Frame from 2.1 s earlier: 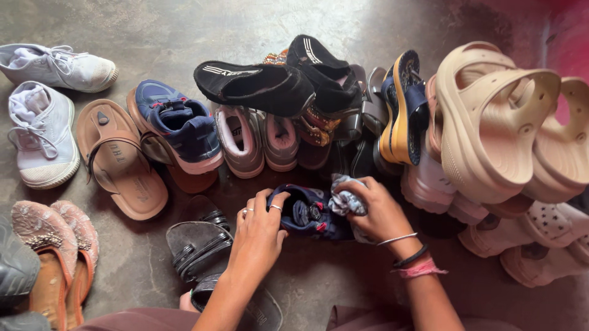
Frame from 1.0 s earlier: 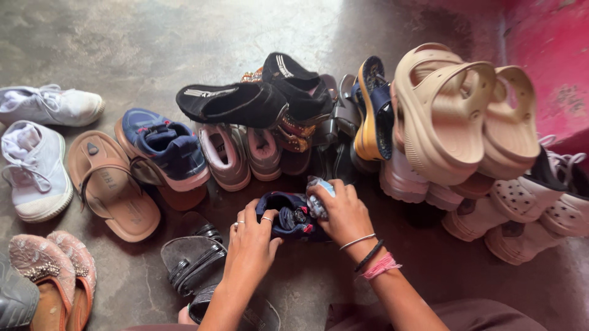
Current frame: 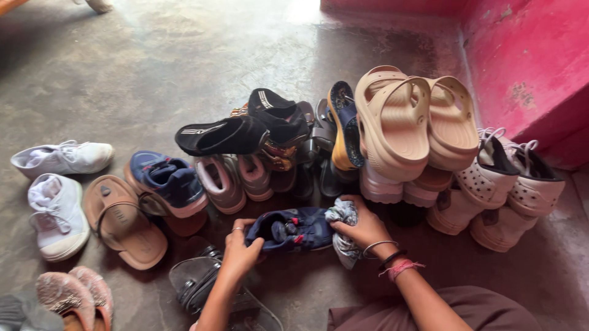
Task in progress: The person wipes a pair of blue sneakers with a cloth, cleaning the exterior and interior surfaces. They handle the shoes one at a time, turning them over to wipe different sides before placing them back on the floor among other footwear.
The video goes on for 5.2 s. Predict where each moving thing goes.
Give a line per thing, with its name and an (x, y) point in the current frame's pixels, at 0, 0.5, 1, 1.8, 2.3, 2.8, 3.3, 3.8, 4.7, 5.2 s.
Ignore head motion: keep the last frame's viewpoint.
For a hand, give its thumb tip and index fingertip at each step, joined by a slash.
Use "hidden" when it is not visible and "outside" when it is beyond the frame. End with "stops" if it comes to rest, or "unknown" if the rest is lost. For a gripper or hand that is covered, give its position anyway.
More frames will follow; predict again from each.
navy blue sneaker with white sole: (293, 230) (278, 234) (269, 238) (261, 239) (281, 224) (261, 241) (264, 230) (268, 219) (262, 231) (260, 232)
light blue patterned cloth: (343, 226) (331, 221) (328, 222) (297, 212) (257, 245) (291, 212) (309, 206) (246, 256) (309, 202) (300, 204)
left hand: (261, 242)/(254, 224) (263, 250)/(243, 244) (250, 240)/(231, 230) (264, 244)/(225, 223) (276, 264)/(230, 220) (280, 255)/(231, 219) (279, 252)/(223, 214) (273, 262)/(238, 218) (274, 249)/(217, 220) (274, 248)/(217, 222)
right hand: (333, 225)/(343, 198) (330, 237)/(324, 204) (328, 239)/(319, 210) (309, 228)/(293, 199) (272, 257)/(247, 247) (304, 229)/(285, 205) (322, 219)/(307, 194) (263, 267)/(236, 259) (315, 222)/(311, 190) (307, 222)/(303, 188)

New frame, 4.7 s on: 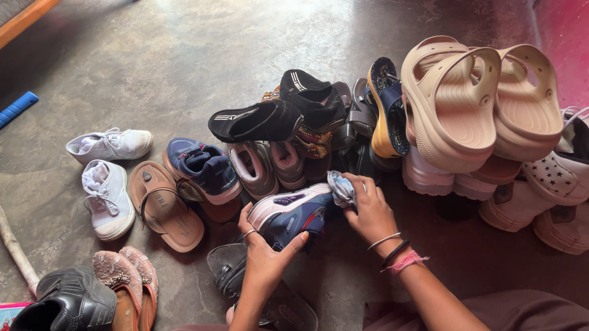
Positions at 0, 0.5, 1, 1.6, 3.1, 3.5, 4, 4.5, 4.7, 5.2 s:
navy blue sneaker with white sole: (292, 217) (290, 218) (272, 222) (280, 221) (306, 246) (296, 208) (311, 206) (324, 203) (330, 205) (267, 202)
light blue patterned cloth: (341, 188) (332, 190) (290, 214) (312, 196) (300, 219) (331, 235) (269, 208) (242, 187) (253, 189) (286, 183)
left hand: (304, 237)/(246, 204) (304, 236)/(247, 206) (298, 241)/(246, 206) (303, 239)/(247, 209) (313, 247)/(286, 211) (307, 229)/(270, 201) (297, 222)/(262, 194) (293, 214)/(259, 204) (291, 214)/(263, 196) (288, 218)/(257, 206)
right hand: (348, 209)/(344, 175) (339, 210)/(336, 173) (301, 230)/(285, 203) (326, 219)/(318, 178) (322, 232)/(295, 211) (351, 254)/(321, 234) (255, 233)/(253, 192) (234, 195)/(230, 171) (245, 197)/(246, 169) (288, 186)/(289, 161)

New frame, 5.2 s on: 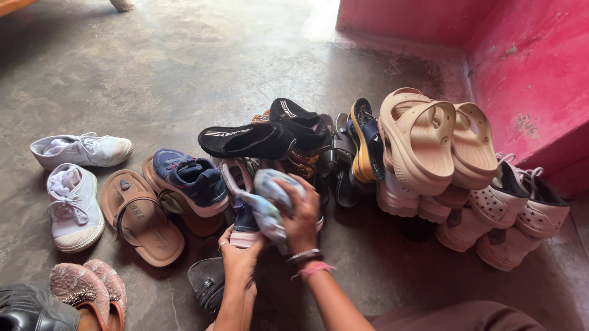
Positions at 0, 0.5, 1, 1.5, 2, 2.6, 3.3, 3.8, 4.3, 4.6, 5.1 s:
navy blue sneaker with white sole: (248, 219) (276, 224) (278, 230) (268, 231) (274, 236) (276, 238) (268, 242) (273, 235) (279, 233) (284, 224) (264, 238)
light blue patterned cloth: (273, 200) (315, 232) (315, 216) (310, 223) (350, 197) (316, 222) (304, 200) (300, 216) (326, 209) (258, 244) (307, 216)
left hand: (269, 235)/(237, 223) (279, 228)/(250, 218) (279, 224)/(247, 221) (255, 218)/(244, 228) (258, 222)/(260, 238) (257, 225)/(255, 234) (257, 225)/(260, 238) (258, 222)/(247, 233) (250, 224)/(248, 234) (237, 232)/(251, 231) (236, 229)/(248, 238)
right hand: (275, 203)/(278, 180) (322, 217)/(323, 199) (307, 224)/(324, 205) (322, 242)/(318, 218) (347, 205)/(381, 173) (329, 245)/(318, 203) (299, 228)/(307, 185) (296, 236)/(296, 199) (322, 210)/(325, 190) (269, 264)/(250, 241) (309, 229)/(304, 202)

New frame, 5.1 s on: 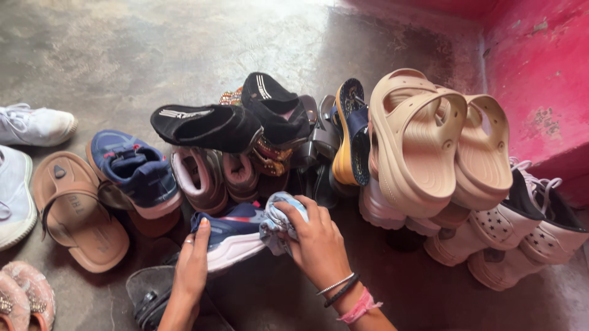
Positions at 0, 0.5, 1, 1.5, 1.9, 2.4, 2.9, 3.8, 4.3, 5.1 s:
navy blue sneaker with white sole: (236, 234) (230, 236) (234, 234) (234, 236) (239, 235) (248, 233) (269, 250) (262, 248) (241, 240) (255, 243)
light blue patterned cloth: (282, 219) (265, 226) (269, 226) (266, 227) (281, 223) (302, 217) (313, 228) (300, 229) (308, 211) (287, 228)
left hand: (201, 225)/(217, 234) (208, 222)/(213, 234) (217, 223)/(210, 231) (215, 222)/(211, 233) (215, 221)/(211, 231) (226, 225)/(212, 231) (258, 286)/(238, 224) (238, 281)/(237, 219) (221, 274)/(204, 219) (227, 258)/(248, 232)
right hand: (284, 235)/(278, 202) (269, 252)/(259, 216) (273, 245)/(273, 211) (267, 251)/(265, 214) (281, 237)/(283, 203) (302, 217)/(308, 198) (314, 227)/(321, 209) (292, 237)/(304, 211) (313, 220)/(321, 196) (290, 243)/(280, 214)

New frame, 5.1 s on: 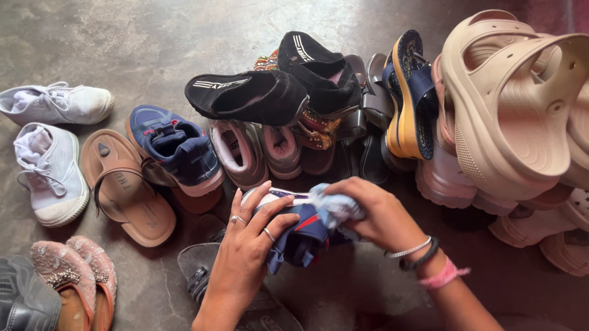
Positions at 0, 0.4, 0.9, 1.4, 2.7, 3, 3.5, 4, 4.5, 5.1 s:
navy blue sneaker with white sole: (302, 226) (299, 225) (309, 220) (293, 216) (261, 220) (296, 206) (317, 208) (279, 211) (279, 210) (284, 210)
light blue patterned cloth: (335, 208) (335, 214) (357, 208) (368, 215) (337, 208) (385, 178) (371, 182) (338, 205) (361, 206) (351, 198)
left hand: (272, 242)/(294, 215) (280, 240)/(298, 222) (272, 240)/(295, 210) (267, 247)/(243, 184) (290, 227)/(290, 189) (302, 231)/(291, 184) (348, 240)/(324, 178) (364, 248)/(362, 206) (366, 239)/(340, 163) (370, 236)/(348, 165)
right hand: (338, 223)/(326, 192) (344, 225)/(319, 200) (360, 221)/(344, 192) (377, 227)/(366, 201) (340, 214)/(337, 194) (385, 200)/(383, 153) (365, 235)/(372, 147) (346, 233)/(337, 176) (356, 231)/(332, 194) (346, 227)/(335, 171)

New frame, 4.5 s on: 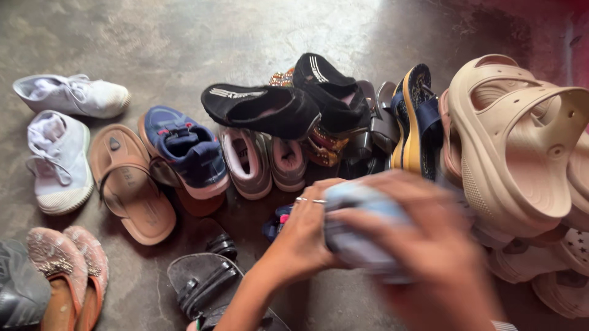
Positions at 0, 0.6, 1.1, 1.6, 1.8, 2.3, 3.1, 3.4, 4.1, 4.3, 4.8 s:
navy blue sneaker with white sole: (280, 223) (285, 224) (265, 229) (245, 234) (265, 237) (263, 233) (293, 231) (297, 227) (287, 228) (292, 232) (289, 226)
light blue patterned cloth: (365, 227) (354, 219) (318, 215) (281, 230) (308, 214) (299, 223) (348, 219) (354, 228) (324, 224) (332, 222) (334, 210)
left hand: (363, 262)/(345, 184) (366, 259)/(352, 187) (308, 234)/(299, 179) (257, 243)/(227, 207) (260, 234)/(225, 212) (268, 227)/(251, 207) (277, 212)/(253, 195) (276, 206)/(253, 195) (285, 214)/(262, 197) (286, 215)/(262, 197) (284, 205)/(265, 187)
right hand: (357, 251)/(340, 212) (346, 247)/(342, 191) (310, 231)/(308, 196) (287, 258)/(269, 221) (316, 232)/(301, 202) (304, 245)/(285, 215) (351, 229)/(338, 207) (355, 235)/(345, 214) (323, 245)/(311, 212) (331, 237)/(323, 210) (331, 222)/(332, 200)

